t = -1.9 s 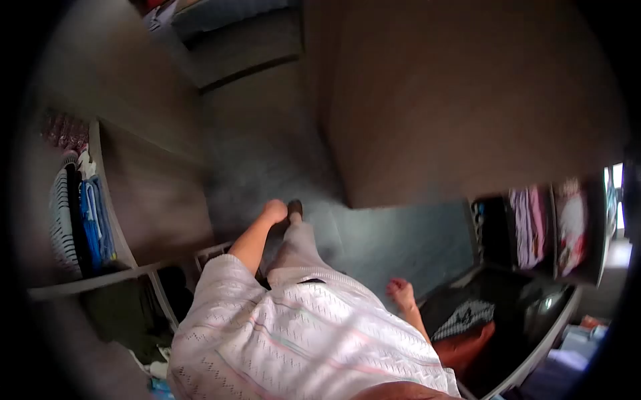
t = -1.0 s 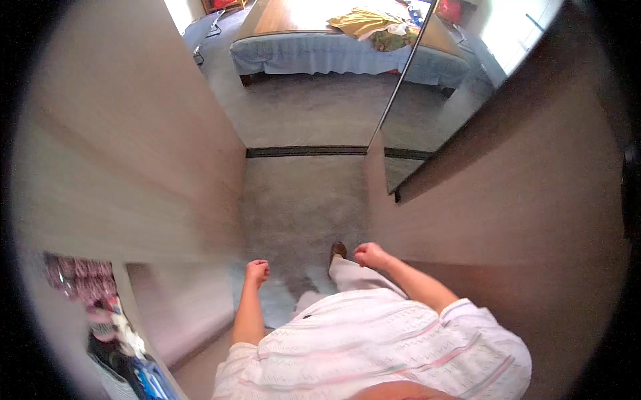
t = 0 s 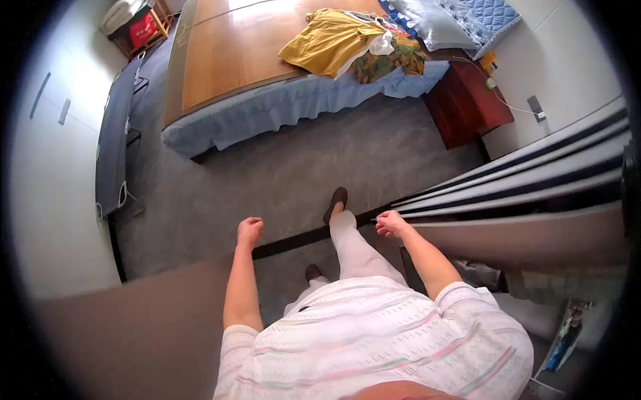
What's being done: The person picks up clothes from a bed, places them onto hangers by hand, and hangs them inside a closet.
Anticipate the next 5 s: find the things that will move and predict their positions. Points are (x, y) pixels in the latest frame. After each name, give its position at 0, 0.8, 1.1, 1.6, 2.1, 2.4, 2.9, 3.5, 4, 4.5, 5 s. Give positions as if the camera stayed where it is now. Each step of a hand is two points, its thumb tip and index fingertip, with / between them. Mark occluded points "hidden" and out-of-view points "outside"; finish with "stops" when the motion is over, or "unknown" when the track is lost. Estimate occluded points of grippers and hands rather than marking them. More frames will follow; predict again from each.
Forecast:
mustard yellow T-shirt on hanger: (329, 42) (329, 42) (329, 42) (333, 44) (328, 32) (329, 26) (296, 25) (313, 21) (303, 27) (254, 30) (175, 49)
white and striped T-shirts on hangers: (379, 45) (379, 45) (379, 45) (379, 45) (379, 45) (379, 45) (345, 33) (345, 9) (337, 8) (266, 27) (224, 24)
gray T-shirt on hanger: hidden hidden hidden hidden hidden hidden hidden outside outside (342, 37) (342, 28)
black T-shirt on hanger: hidden hidden hidden hidden hidden hidden hidden hidden outside (366, 48) (367, 34)
left hand: (261, 225)/(263, 223) (267, 117)/(268, 118) (284, 67)/(284, 69) (331, 37)/(331, 40) (356, 5)/(356, 8) outside outside outside outside outside outside
right hand: (378, 220)/(376, 220) (368, 61)/(367, 64) (380, 36)/(379, 39) (376, 24)/(377, 25) (366, 13)/(368, 16) outside (375, 23)/(378, 24) (358, 1)/(359, 2) outside (381, 25)/(386, 26) (377, 16)/(378, 18)

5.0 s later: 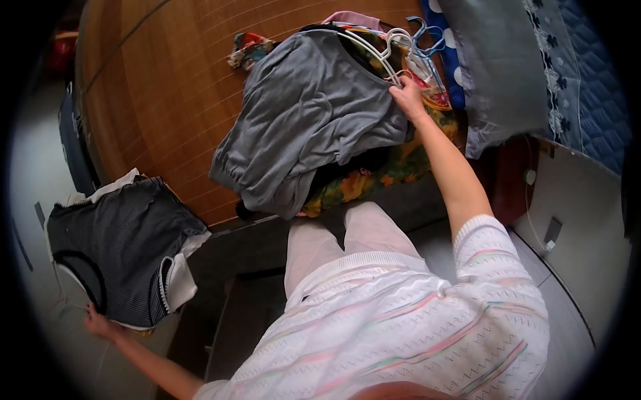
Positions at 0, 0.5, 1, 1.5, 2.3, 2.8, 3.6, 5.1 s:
mustard yellow T-shirt on hanger: (146, 330) (178, 325) hidden hidden hidden hidden hidden hidden
gray T-shirt on hanger: (306, 115) (281, 131) (224, 143) (196, 154) (177, 302) (218, 215) stops
black T-shirt on hanger: (351, 168) (311, 184) (234, 205) (163, 233) (165, 208) (183, 189) (183, 189) (146, 305)
left hand: (89, 302)/(90, 299) (84, 315)/(83, 313) (88, 300)/(86, 296) (87, 308)/(81, 301) (136, 269)/(136, 253) (153, 236)/(152, 234) (155, 232)/(157, 235) (123, 359)/(117, 356)
right hand: (392, 89)/(394, 82) (360, 82)/(358, 76) (225, 104)/(226, 91) (125, 215)/(104, 170) (145, 269)/(144, 261) (204, 232)/(202, 222) (215, 217)/(218, 211) (93, 330)/(82, 310)

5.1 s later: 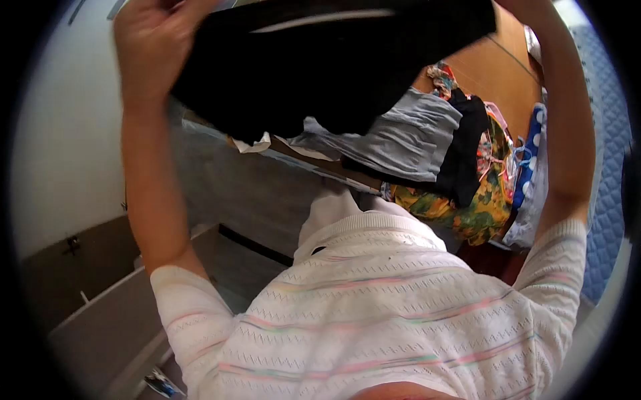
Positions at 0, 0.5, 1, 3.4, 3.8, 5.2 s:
gray T-shirt on hanger: (401, 135) (331, 106) (360, 113) hidden hidden hidden
black T-shirt on hanger: (320, 70) (453, 88) (512, 126) hidden (245, 120) (296, 264)
left hand: outside (289, 77)/(287, 77) (299, 99)/(295, 101) unknown
right hand: outside (580, 111)/(577, 109) (605, 175)/(602, 171) unknown

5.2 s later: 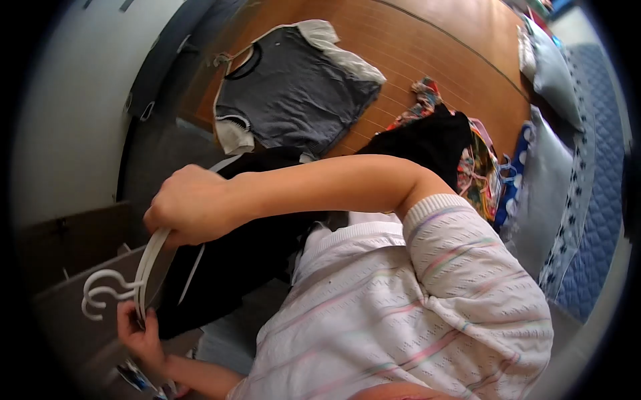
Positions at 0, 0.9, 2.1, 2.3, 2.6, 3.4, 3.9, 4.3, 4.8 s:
mustard yellow T-shirt on hanger: hidden (222, 121) (222, 121) (222, 121) (222, 121) (243, 116) (197, 127) (153, 171) (132, 251)
white and striped T-shirts on hangers: (295, 92) (295, 92) (295, 92) (295, 92) (295, 92) (300, 97) (254, 107) (187, 154) (149, 224)
gray T-shirt on hanger: hidden (158, 233) (152, 213) (152, 219) (157, 201) (163, 198) (150, 243) (147, 253) (144, 289)
black T-shirt on hanger: (235, 255) (147, 300) (159, 212) (168, 200) (180, 197) (184, 198) (164, 251) (162, 252) (155, 281)
left hand: (146, 311)/(137, 305) (137, 315)/(131, 313) (141, 261)/(143, 255) (141, 239)/(145, 234) (139, 229)/(142, 222) (140, 226)/(143, 221) (140, 275)/(141, 265) (145, 268)/(149, 263) (142, 281)/(145, 275)
right hand: (172, 246)/(173, 231) (144, 279)/(138, 273) (147, 252)/(145, 247) (152, 235)/(150, 230) (165, 151)/(165, 149) (245, 53)/(249, 49) (207, 83)/(215, 80) (153, 135)/(156, 130) (124, 214)/(125, 208)

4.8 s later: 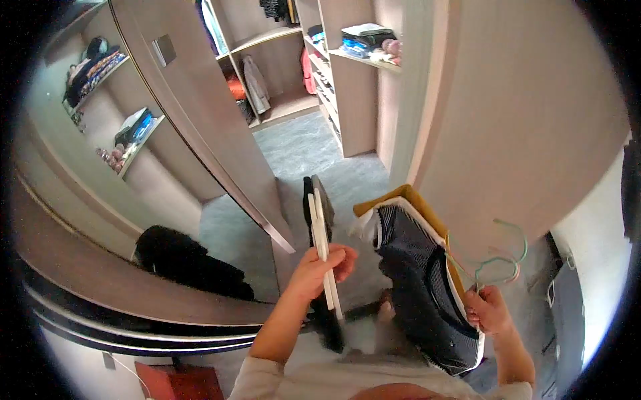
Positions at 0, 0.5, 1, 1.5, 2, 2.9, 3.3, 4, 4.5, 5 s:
mustard yellow T-shirt on hanger: (411, 203) (336, 99) (314, 62) (275, 71) (261, 71) (259, 53) (262, 40) (260, 31) (245, 53) (236, 70)
white and striped T-shirts on hangers: (421, 285) (359, 142) (307, 81) (270, 88) (259, 75) (242, 65) (239, 63) (238, 58) (234, 58) (232, 62)
gray T-shirt on hanger: (324, 230) (289, 151) (266, 90) (260, 68) (249, 62) (235, 54) (231, 53) (230, 51) (227, 51) (225, 55)
black T-shirt on hanger: (319, 285) (284, 166) (264, 95) (261, 70) (248, 63) (239, 54) (232, 53) stops
left hand: (338, 247)/(347, 251) (284, 143)/(290, 146) (269, 81)/(276, 84) (261, 61)/(263, 64) (250, 56)/(252, 58) (231, 52)/(232, 53) (224, 50)/(225, 51) (223, 48)/(223, 49) (223, 49)/(223, 50) (224, 52)/(224, 54)
right hand: (465, 290)/(470, 298) (353, 97)/(355, 105) (309, 53)/(307, 56) (258, 60)/(255, 62) (254, 59)/(254, 59) (259, 38)/(260, 39) (262, 25)/(262, 26) (260, 15)/(260, 15) (243, 43)/(244, 44) (232, 63)/(234, 63)

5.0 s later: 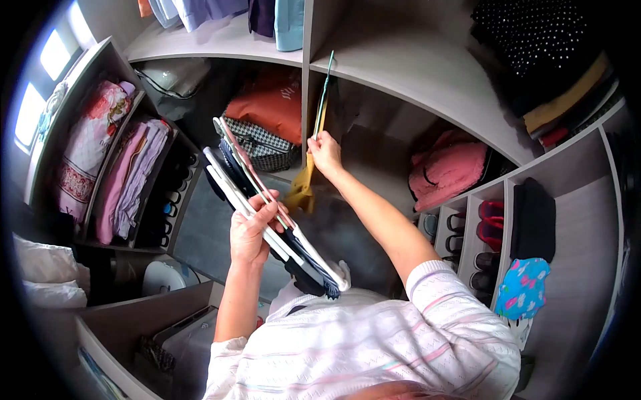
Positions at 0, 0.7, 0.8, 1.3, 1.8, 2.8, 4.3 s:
white and striped T-shirts on hangers: (295, 240) (347, 274) (345, 264) (409, 260) (407, 204) (358, 171) (358, 171)
gray T-shirt on hanger: (275, 240) (306, 284) (308, 295) (327, 323) (293, 301) (284, 261) (552, 46)
black T-shirt on hanger: (285, 262) (311, 300) (319, 312) (327, 338) (295, 313) (303, 291) (194, 190)
left hand: (275, 205)/(276, 194) (309, 268)/(302, 245) (308, 279)/(301, 256) (286, 302)/(279, 280) (258, 272)/(255, 252) (265, 209)/(268, 187) (147, 99)/(162, 81)
right hand: (310, 141)/(315, 141) (329, 264)/(325, 259) (348, 266)/(347, 264) (458, 246)/(455, 246) (433, 170)/(432, 174) (383, 147)/(386, 139) unknown

